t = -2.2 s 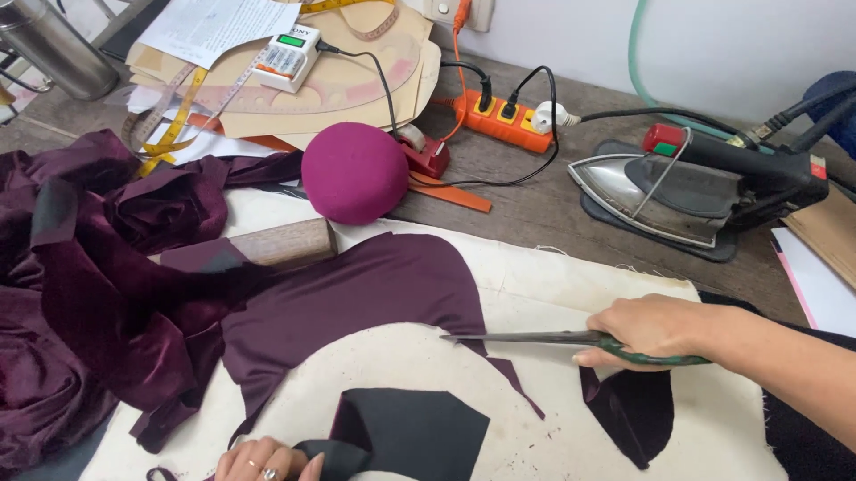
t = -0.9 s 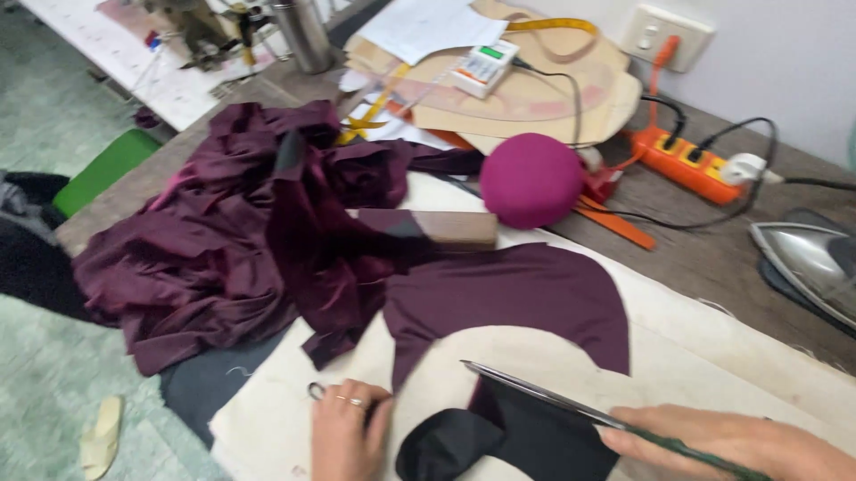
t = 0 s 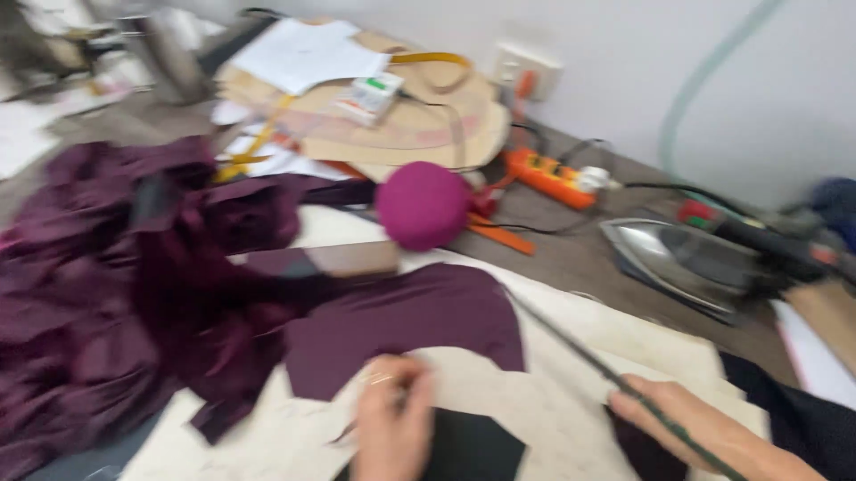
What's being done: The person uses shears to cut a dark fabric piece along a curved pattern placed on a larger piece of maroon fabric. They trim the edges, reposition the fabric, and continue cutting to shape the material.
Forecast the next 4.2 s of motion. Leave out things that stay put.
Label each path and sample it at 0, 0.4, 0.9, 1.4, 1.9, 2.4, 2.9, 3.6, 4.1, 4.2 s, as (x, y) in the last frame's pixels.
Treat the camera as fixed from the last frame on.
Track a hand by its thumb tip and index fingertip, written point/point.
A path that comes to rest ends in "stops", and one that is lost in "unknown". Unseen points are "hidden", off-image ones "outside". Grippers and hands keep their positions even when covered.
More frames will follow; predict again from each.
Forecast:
green-handled shears: (622, 385) (775, 474) (723, 415) (728, 421) stops
arched maroon fabric offcut: (408, 314) (408, 314) (408, 314) (467, 335) (474, 277) stops
trimmed black collar piece: (465, 448) (465, 448) (465, 448) (465, 448) (438, 450) (174, 435) outside outside stops
maroon fabric with curved black pattern: (214, 321) (214, 321) (214, 321) (214, 321) (214, 321) (214, 321) (207, 301) (331, 392) outside (390, 430)
thin maroon fabric trimming: (368, 414) (667, 393) stops
left hand: (431, 385)/(427, 386) (648, 457)/(649, 416) (317, 423)/(308, 388) (429, 381)/(425, 366) (379, 477)/(367, 457) (119, 403)/(116, 381) outside (233, 431)/(235, 402) outside/(281, 480) outside/(264, 472)
right hand: (620, 407)/(622, 403) outside (705, 460)/(719, 430) (446, 349)/(420, 326) (446, 405)/(427, 353) (310, 319)/(307, 304) (238, 276)/(248, 269) (412, 359)/(408, 348) unknown

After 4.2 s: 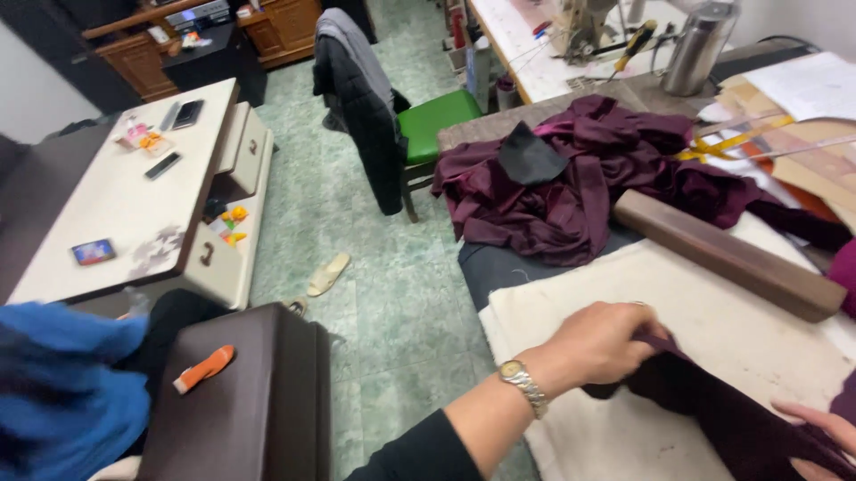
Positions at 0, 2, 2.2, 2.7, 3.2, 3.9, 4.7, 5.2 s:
maroon fabric with curved black pattern: (729, 421) hidden outside outside outside (802, 452) (817, 467) (806, 461)
right hand: (790, 450)/(782, 416) outside outside outside outside outside outside outside

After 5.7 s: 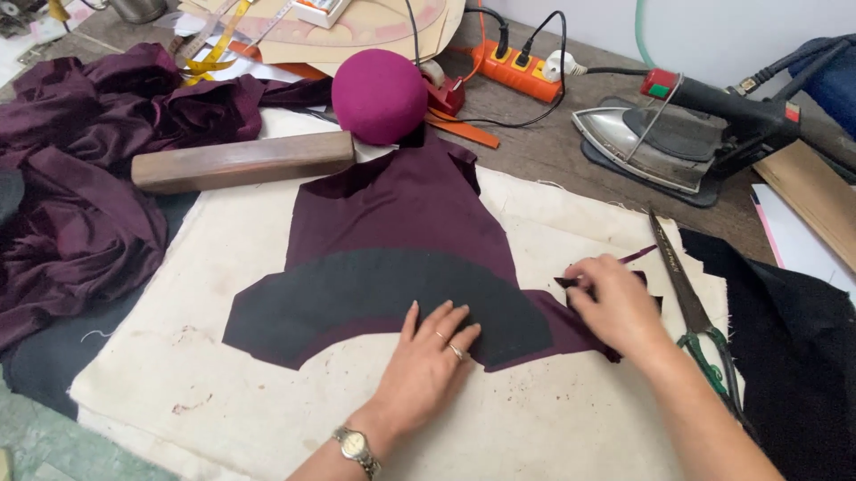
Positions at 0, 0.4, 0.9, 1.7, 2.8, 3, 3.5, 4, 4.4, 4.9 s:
green-handled shears: (691, 310) (691, 310) (701, 314) (644, 324) (622, 454) (616, 464) outside outside outside outside
maroon fabric with curved black pattern: (397, 261) (399, 262) (399, 262) (399, 262) (399, 262) (402, 264) (406, 260) (416, 265) stops
left hand: (467, 357)/(474, 326) (481, 365)/(487, 334) (471, 359)/(482, 336) (485, 412)/(505, 388) (401, 364)/(413, 339) (452, 392)/(464, 365) (455, 401)/(471, 374) (433, 382)/(462, 372) (445, 383)/(468, 360) (449, 382)/(470, 360)
right hand: (573, 291)/(569, 285) (695, 364)/(708, 334) (720, 394)/(738, 333) (636, 358)/(639, 361) outside outside outside outside outside outside

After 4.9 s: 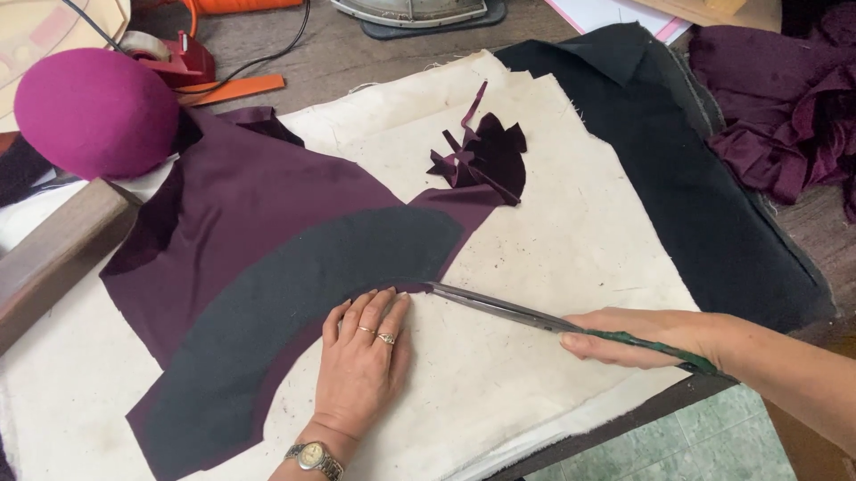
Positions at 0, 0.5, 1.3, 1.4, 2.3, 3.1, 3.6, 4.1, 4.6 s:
green-handled shears: (555, 323) (559, 324) (556, 322) (556, 321) (551, 313) (549, 303) (537, 293) stops
right hand: (563, 343)/(595, 356) (566, 342)/(597, 359) (564, 343)/(598, 353) (564, 344)/(596, 352) (557, 332)/(588, 342) (555, 323)/(588, 333) (539, 313)/(576, 317) (537, 308)/(581, 308) (532, 308)/(574, 306)

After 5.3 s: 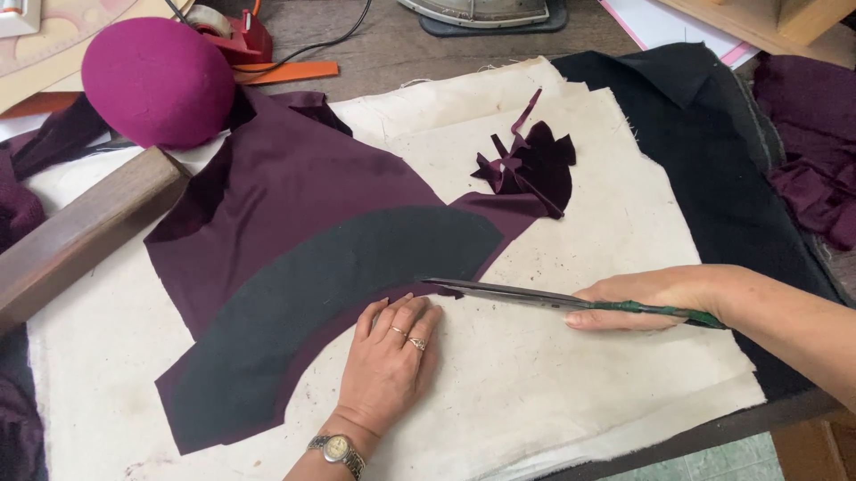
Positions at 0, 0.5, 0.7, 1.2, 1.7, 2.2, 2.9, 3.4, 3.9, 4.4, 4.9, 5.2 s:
green-handled shears: (564, 302) (566, 298) (566, 293) (551, 283) (555, 276) (538, 268) (542, 259) (531, 256) (524, 257) (521, 255) (508, 250) (502, 248)
maroon fabric with curved black pattern: (326, 238) (328, 238) (327, 240) (327, 241) (326, 240) (324, 240) (321, 242) (317, 245) (316, 245) (313, 248) stops
left hand: (427, 331)/(437, 309) (426, 334)/(437, 310) (424, 334)/(435, 310) (425, 336)/(434, 308) (425, 339)/(434, 310) (424, 337)/(433, 310) (423, 337)/(432, 311) (436, 352)/(434, 311) (423, 345)/(414, 310) stops
right hand: (569, 324)/(609, 325) (569, 320)/(610, 320) (569, 317)/(614, 313) (557, 305)/(599, 300) (557, 296)/(596, 288) (543, 291)/(586, 279) (546, 283)/(583, 270) (538, 279)/(564, 259) (534, 277)/(560, 274) (531, 275)/(560, 266) (522, 270)/(551, 260) (512, 268)/(540, 262)

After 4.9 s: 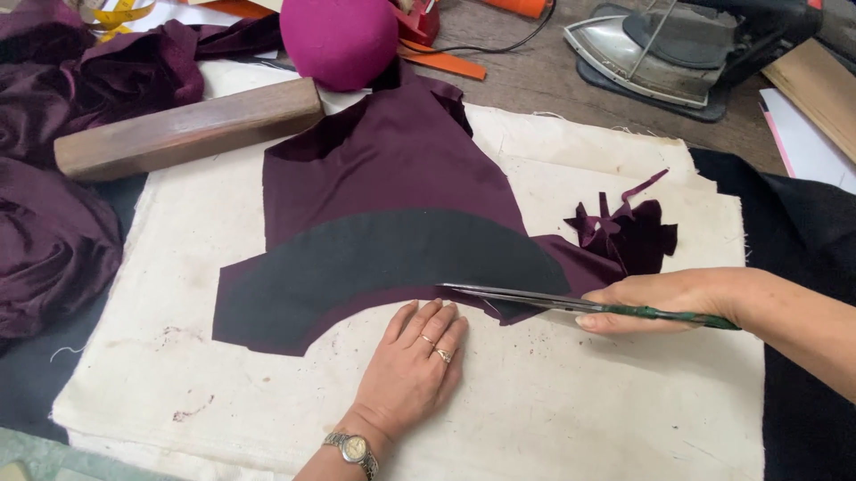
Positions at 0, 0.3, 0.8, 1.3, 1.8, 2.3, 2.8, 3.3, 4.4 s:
green-handled shears: (578, 305) (572, 300) (569, 295) (553, 287) (552, 282) (548, 279) (533, 276) (527, 271) (511, 260)
right hand: (584, 329)/(616, 333) (575, 323)/(603, 330) (573, 319)/(615, 315) (554, 310)/(592, 313) (552, 306)/(601, 300) (548, 304)/(599, 289) (531, 298)/(575, 298) (529, 295)/(573, 292) (512, 282)/(553, 266)

